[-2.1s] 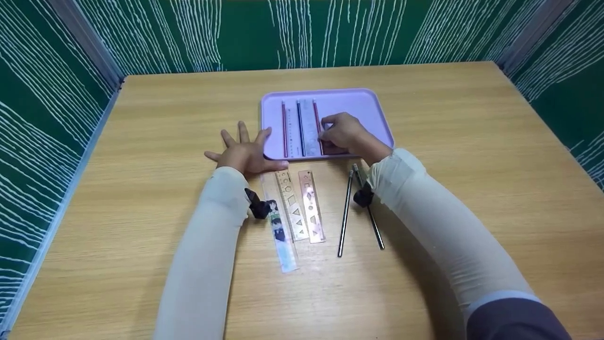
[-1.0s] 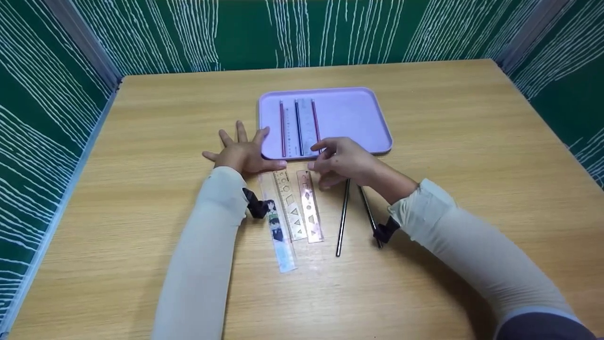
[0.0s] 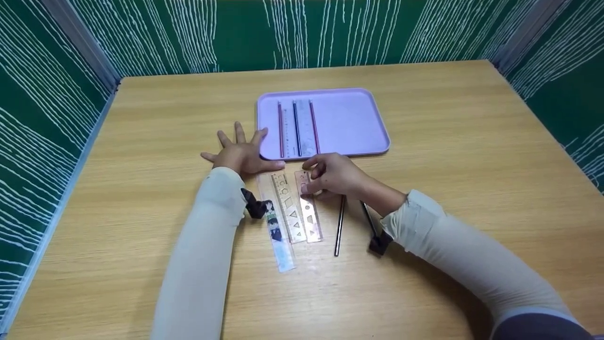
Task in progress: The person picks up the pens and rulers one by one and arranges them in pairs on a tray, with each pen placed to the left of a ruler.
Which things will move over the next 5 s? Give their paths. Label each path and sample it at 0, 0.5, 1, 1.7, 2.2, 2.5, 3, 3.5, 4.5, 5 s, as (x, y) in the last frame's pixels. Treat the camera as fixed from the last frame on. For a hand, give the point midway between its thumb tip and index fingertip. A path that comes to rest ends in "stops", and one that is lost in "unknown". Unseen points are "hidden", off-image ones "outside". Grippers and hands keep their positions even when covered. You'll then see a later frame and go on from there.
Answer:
pink stencil ruler: (309, 206) (309, 208) (308, 204) (312, 191) (320, 172) (325, 166) (325, 158) (330, 145) (334, 123) (329, 123)
right hand: (316, 180) (318, 185) (320, 179) (324, 164) (333, 153) (334, 153) (336, 151) (340, 137) (344, 117) (341, 118)

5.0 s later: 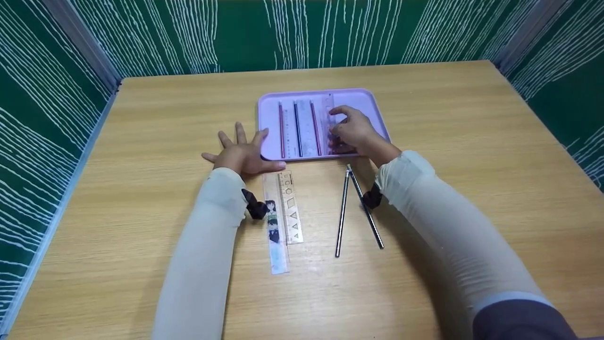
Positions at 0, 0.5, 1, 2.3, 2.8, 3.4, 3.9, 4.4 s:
right hand: (342, 119) (343, 123) (343, 127) (344, 125) (353, 125) (371, 158) (376, 173) (375, 186)

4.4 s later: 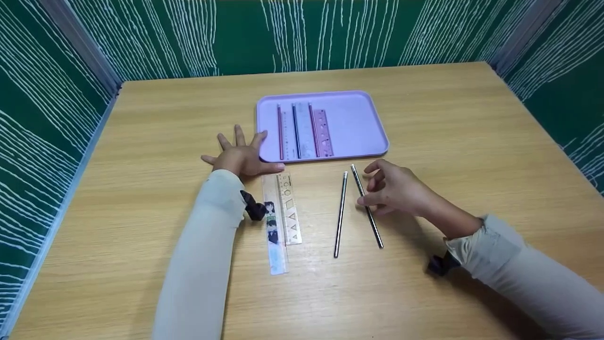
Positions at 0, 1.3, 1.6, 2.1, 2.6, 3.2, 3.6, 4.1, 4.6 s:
dark pencil: (367, 207) (372, 203) (373, 199) (372, 195) (366, 186) (360, 172) (357, 161) (350, 144) (345, 134)
right hand: (373, 187) (379, 190) (381, 187) (378, 187) (373, 179) (368, 169) (367, 159) (359, 141) (355, 130)

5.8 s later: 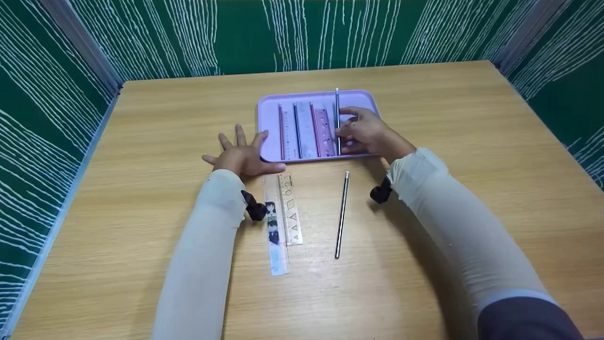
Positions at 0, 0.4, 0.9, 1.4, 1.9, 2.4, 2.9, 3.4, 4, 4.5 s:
right hand: (349, 118) (346, 122) (344, 128) (345, 127) (349, 128) (348, 127) (329, 147) (306, 169) (299, 182) (301, 186)

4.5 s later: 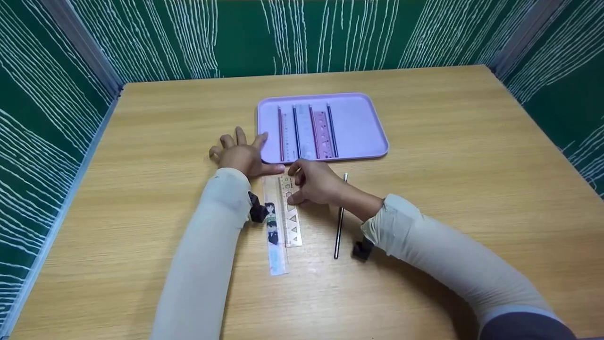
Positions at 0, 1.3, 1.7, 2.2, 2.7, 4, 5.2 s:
clear stencil ruler: (290, 211) (292, 204) (301, 191) (324, 171) (336, 164) (349, 143) (346, 128)
right hand: (300, 187) (307, 181) (313, 173) (334, 152) (347, 148) (365, 127) (361, 114)

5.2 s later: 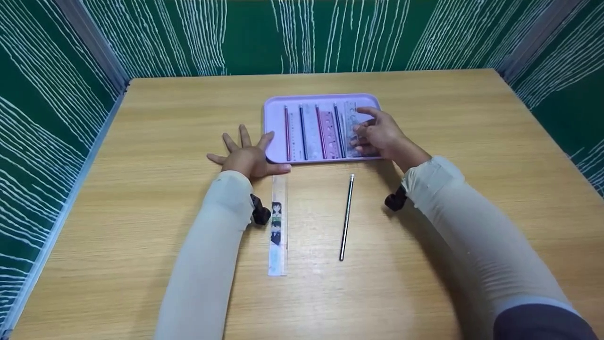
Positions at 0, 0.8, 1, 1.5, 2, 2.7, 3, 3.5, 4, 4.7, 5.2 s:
dark pencil: (346, 217) (346, 217) (346, 217) (346, 217) (346, 217) (346, 217) (346, 217) (346, 217) (351, 220) (356, 220) (358, 215)
right hand: (368, 116) (364, 120) (365, 120) (365, 123) (369, 122) (364, 147) (362, 162) (358, 186) (359, 195) (361, 204) (363, 196)

